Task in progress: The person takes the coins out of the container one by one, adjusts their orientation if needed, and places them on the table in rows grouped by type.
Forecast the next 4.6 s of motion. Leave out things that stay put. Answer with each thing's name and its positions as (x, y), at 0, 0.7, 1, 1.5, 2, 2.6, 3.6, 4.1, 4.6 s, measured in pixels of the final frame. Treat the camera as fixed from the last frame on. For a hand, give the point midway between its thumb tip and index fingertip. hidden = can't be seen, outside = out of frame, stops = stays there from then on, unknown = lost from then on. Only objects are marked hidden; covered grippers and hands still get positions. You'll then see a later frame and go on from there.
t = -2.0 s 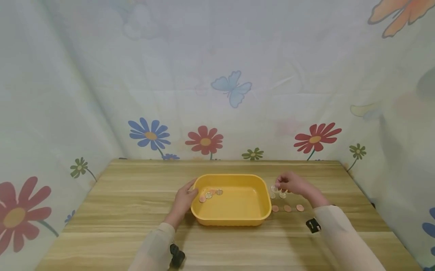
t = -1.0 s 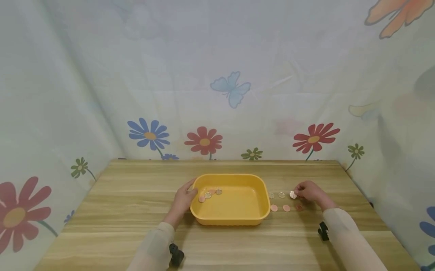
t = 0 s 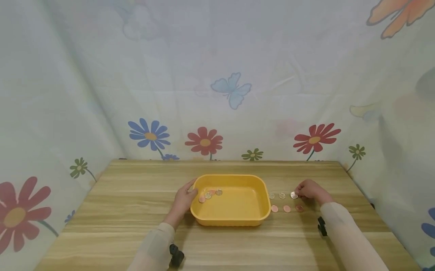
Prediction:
right hand: (291, 193) (292, 194) (292, 192) (292, 193) (283, 176) (248, 172) (209, 185) (207, 190) (205, 193)

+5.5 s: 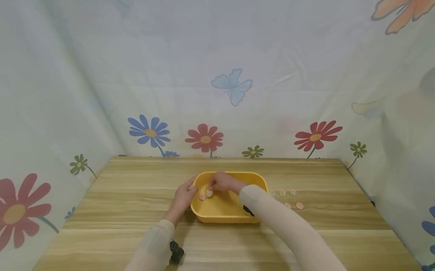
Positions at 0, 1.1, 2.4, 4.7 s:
silver coin: (209, 193) (239, 180) (294, 188) (306, 192)
right hand: (207, 188) (237, 176) (291, 185) (303, 191)

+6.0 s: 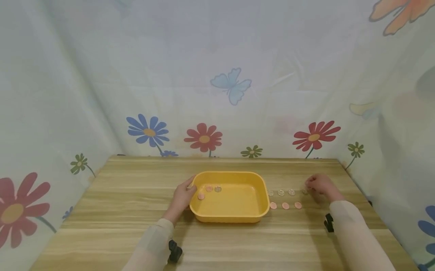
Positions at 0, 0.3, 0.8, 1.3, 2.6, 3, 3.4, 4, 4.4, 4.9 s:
copper coin: (201, 196) (201, 196) (201, 196) (201, 196) (201, 196) (201, 196) (201, 197) (203, 198) (206, 195) (213, 185)
right hand: (299, 180) (288, 170) (262, 165) (234, 168) (202, 188) (200, 191) (197, 194) (199, 194) (203, 189) (210, 180)

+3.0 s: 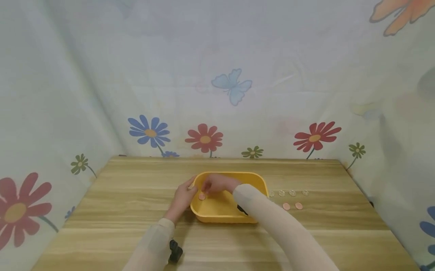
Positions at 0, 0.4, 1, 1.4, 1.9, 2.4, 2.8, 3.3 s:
copper coin: (203, 196) (202, 197) (204, 198) (206, 196) (214, 185) (225, 180) (240, 182) (256, 185)
right hand: (201, 191) (197, 194) (200, 194) (204, 189) (211, 180) (223, 176) (237, 177) (253, 181)

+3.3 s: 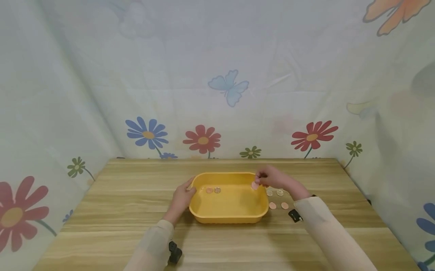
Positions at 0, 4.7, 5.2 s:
copper coin: (255, 185) (311, 204) (311, 204)
right hand: (252, 181) (302, 190) (278, 176)

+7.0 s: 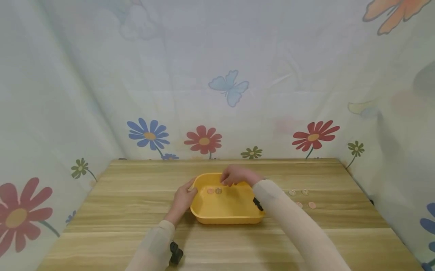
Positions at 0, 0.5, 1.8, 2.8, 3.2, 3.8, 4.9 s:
silver coin: (218, 191) (218, 191) (216, 199) (215, 193) (219, 182) (249, 181) (298, 187)
right hand: (218, 182) (222, 188) (214, 196) (212, 187) (217, 178) (246, 177) (293, 184)

